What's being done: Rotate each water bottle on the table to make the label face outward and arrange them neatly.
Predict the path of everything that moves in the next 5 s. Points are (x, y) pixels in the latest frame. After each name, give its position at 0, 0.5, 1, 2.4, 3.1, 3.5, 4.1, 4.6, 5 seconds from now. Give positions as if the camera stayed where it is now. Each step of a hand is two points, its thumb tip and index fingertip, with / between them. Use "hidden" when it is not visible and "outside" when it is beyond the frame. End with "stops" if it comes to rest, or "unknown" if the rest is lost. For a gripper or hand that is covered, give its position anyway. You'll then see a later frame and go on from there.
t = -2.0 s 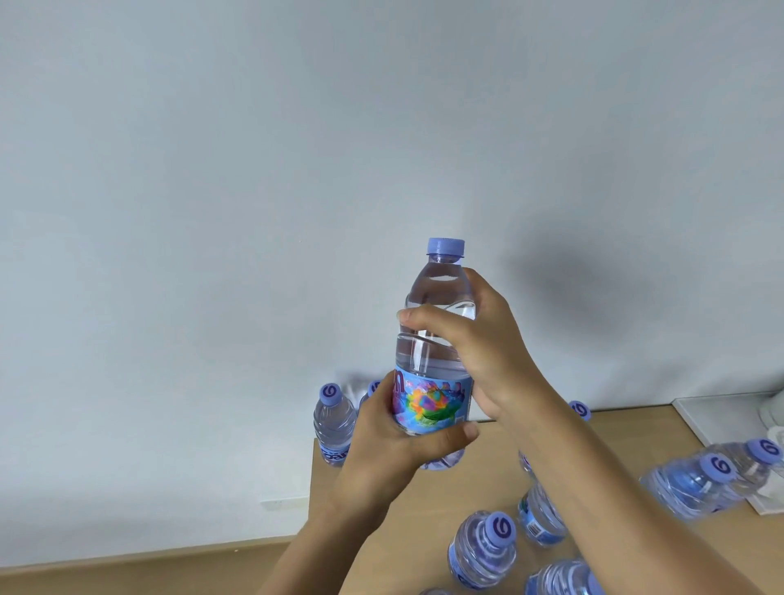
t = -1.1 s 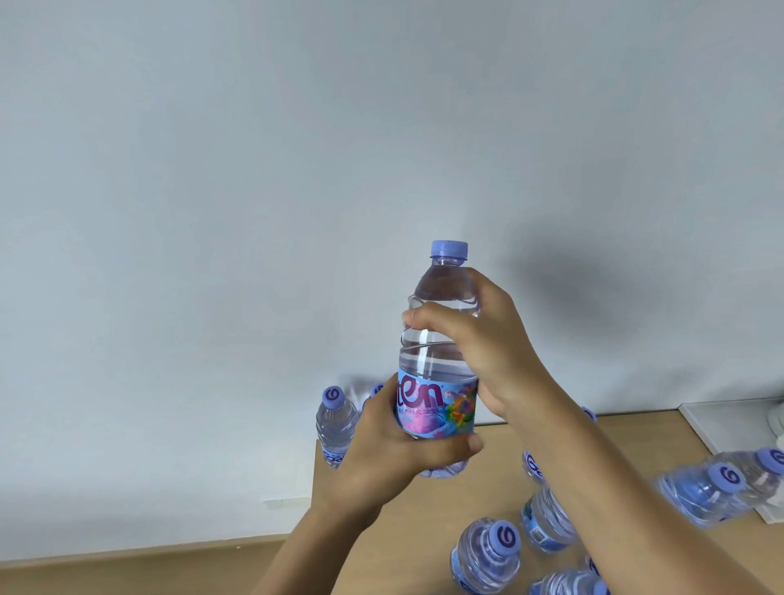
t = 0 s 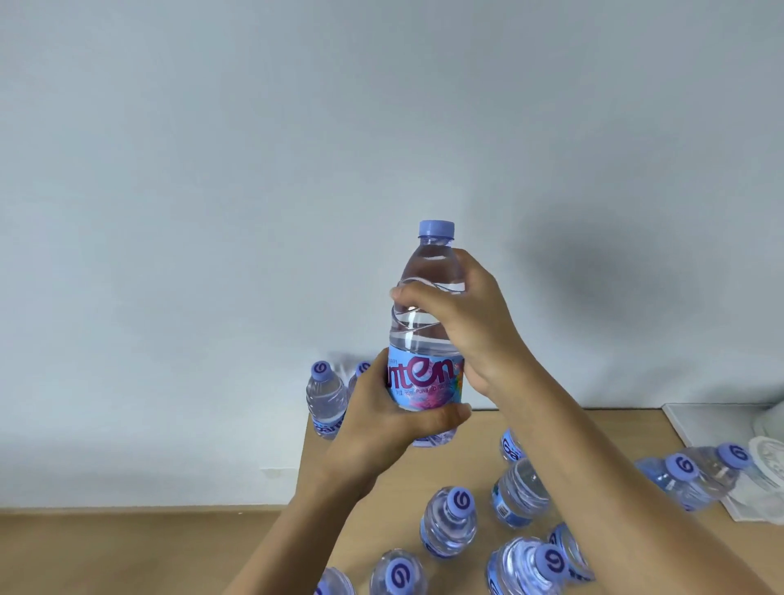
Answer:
water bottle with blue cap: (428, 334) (611, 476) (529, 460) (372, 593) (387, 451) (387, 418) (390, 402) (396, 385) (402, 376)
left hand: (468, 415)/(439, 361) (510, 463)/(485, 403) (498, 463)/(449, 393) (458, 537)/(439, 486) (435, 485)/(422, 442) (415, 485)/(405, 432) (415, 469)/(390, 436) (418, 442)/(393, 447) (417, 433)/(403, 437)
right hand: (396, 291)/(411, 274) (456, 321)/(438, 291) (409, 310)/(425, 282) (389, 424)/(401, 400) (391, 365)/(394, 363) (389, 405)/(391, 393) (395, 417)/(395, 396) (397, 405)/(396, 379) (399, 393)/(406, 366)

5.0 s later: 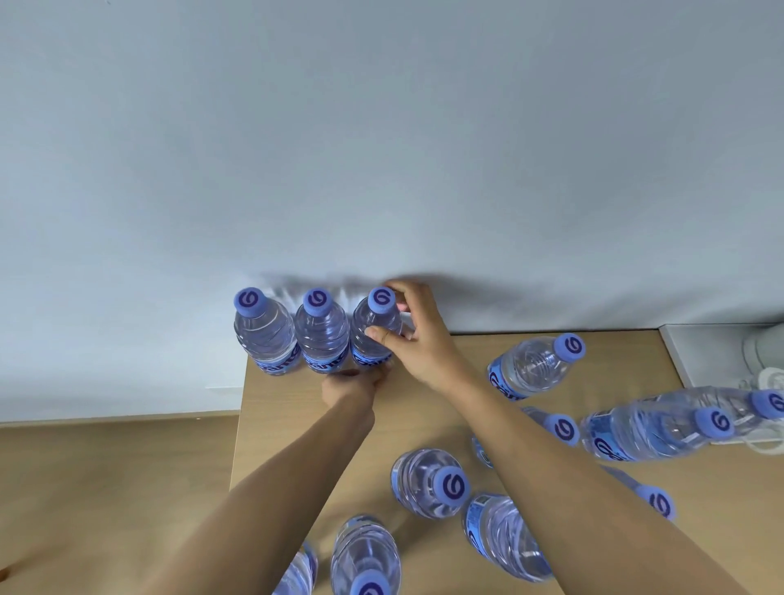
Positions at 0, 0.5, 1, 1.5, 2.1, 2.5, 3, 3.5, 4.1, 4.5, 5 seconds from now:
water bottle with blue cap: (375, 330) (376, 363) stops
water bottle with blue cap: (429, 483) (429, 483) (429, 483) (423, 478) (460, 444) (458, 402) (496, 424) (481, 386) (518, 399) (504, 383) (562, 430)
left hand: (389, 367)/(372, 371) (380, 397)/(363, 387) (401, 420)/(395, 405) (387, 492)/(378, 456) outside/(472, 474) (537, 575)/(464, 443) outside/(519, 474) (561, 563)/(494, 457) outside/(546, 471) outside/(533, 475) outside/(618, 547)
right hand: (368, 330)/(378, 292) (375, 331)/(405, 304) (399, 476)/(411, 438) (409, 462)/(424, 462) (446, 385)/(447, 433) (407, 346)/(478, 307) (540, 450)/(553, 343) (418, 338)/(517, 247) (572, 386)/(558, 195) (474, 328)/(559, 253) unknown

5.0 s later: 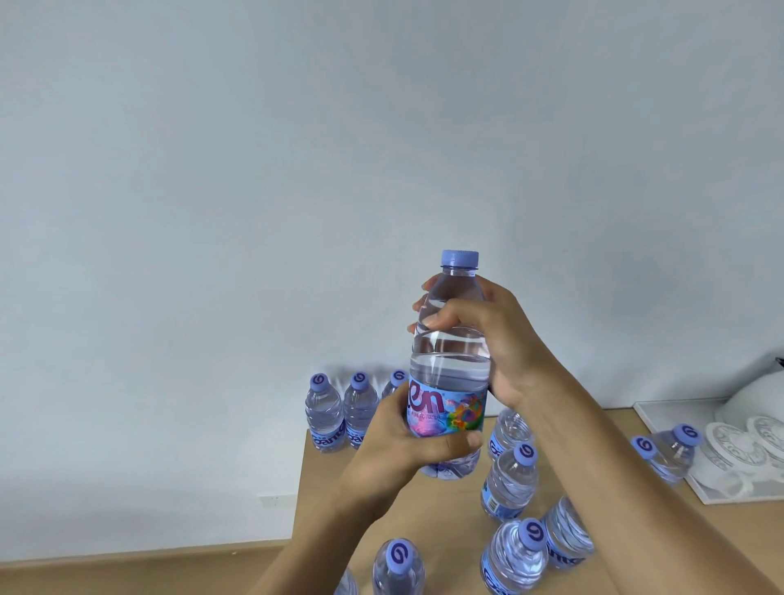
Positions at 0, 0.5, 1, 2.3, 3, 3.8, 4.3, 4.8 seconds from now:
water bottle with blue cap: (450, 364) (442, 359) (448, 374) (456, 402) (449, 390) (442, 415) (353, 427) (330, 460)
left hand: (480, 443)/(468, 395) (481, 432)/(446, 384) (482, 466)/(462, 412) (496, 488)/(472, 440) (488, 468)/(454, 418) (469, 490)/(447, 447) (376, 490)/(363, 447) (351, 510)/(333, 473)
right hand: (429, 329)/(425, 296) (410, 313)/(429, 299) (430, 332)/(429, 305) (439, 342)/(428, 322) (430, 336)/(431, 325) (420, 368)/(423, 359) (336, 398)/(339, 391) (310, 452)/(317, 437)

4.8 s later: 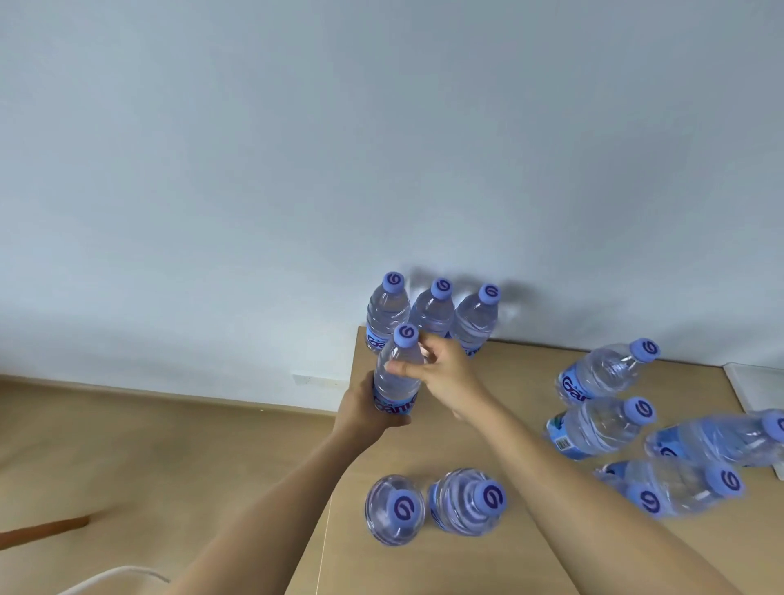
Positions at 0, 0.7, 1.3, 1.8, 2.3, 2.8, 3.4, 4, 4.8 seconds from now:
water bottle with blue cap: (398, 372) (390, 352) stops
water bottle with blue cap: (466, 502) (466, 502) (466, 502) (466, 502) (462, 500) (518, 453) (574, 401) (598, 416) (627, 403)
left hand: (412, 422)/(392, 381) (398, 394)/(383, 356) (394, 398)/(360, 369) (414, 434)/(404, 423) (436, 493)/(421, 471) (535, 565)/(512, 463) (647, 533)/(607, 445) outside/(645, 481) outside/(675, 464)
right hand: (385, 363)/(392, 347) (377, 351)/(389, 323) (387, 362)/(418, 321) (448, 476)/(451, 443) (447, 514)/(462, 486) (536, 447)/(539, 446) (639, 365)/(642, 332) (667, 406)/(674, 370) (733, 443)/(743, 343)

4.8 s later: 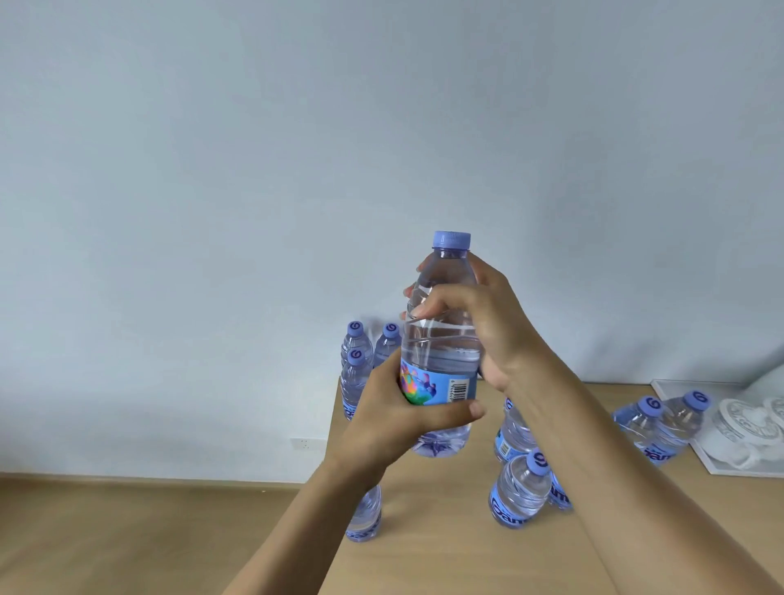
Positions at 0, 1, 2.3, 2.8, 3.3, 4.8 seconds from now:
water bottle with blue cap: (442, 345) (443, 337) (438, 336) (445, 339) (427, 353) (407, 362)
left hand: (479, 411)/(454, 364) (469, 420)/(457, 371) (471, 411)/(442, 365) (469, 434)/(450, 381) (458, 433)/(439, 395) (412, 424)/(404, 390)
right hand: (420, 318)/(419, 282) (425, 297)/(418, 267) (402, 280)/(426, 271) (429, 286)/(427, 265) (403, 277)/(405, 291) (391, 319)/(391, 319)

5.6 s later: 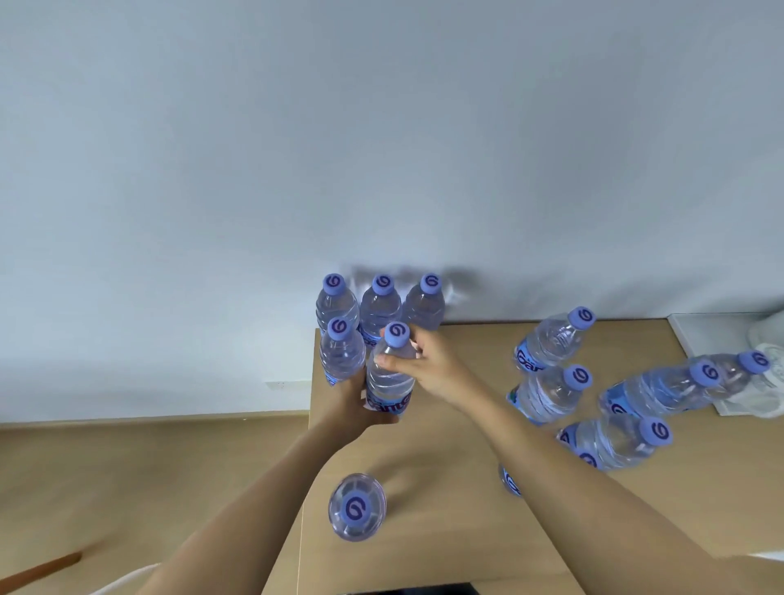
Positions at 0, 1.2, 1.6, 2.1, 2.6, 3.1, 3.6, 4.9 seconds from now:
water bottle with blue cap: (391, 371) (389, 353) stops
water bottle with blue cap: (356, 507) (356, 507) (356, 507) (356, 507) (358, 496) (395, 462) (457, 404) (479, 364)
left hand: (402, 422)/(386, 368) (389, 387)/(382, 411) (395, 393)/(387, 408) (350, 414)/(353, 425) (321, 499)/(335, 499) (380, 552)/(372, 491) (508, 530)/(473, 484) (568, 503)/(523, 431)
right hand: (374, 357)/(376, 343) (375, 352)/(379, 319) (377, 354)/(386, 326) (383, 379)/(411, 339) (300, 560)/(328, 489) (361, 453)/(372, 463) (447, 364)/(456, 393) (482, 345)/(507, 326)

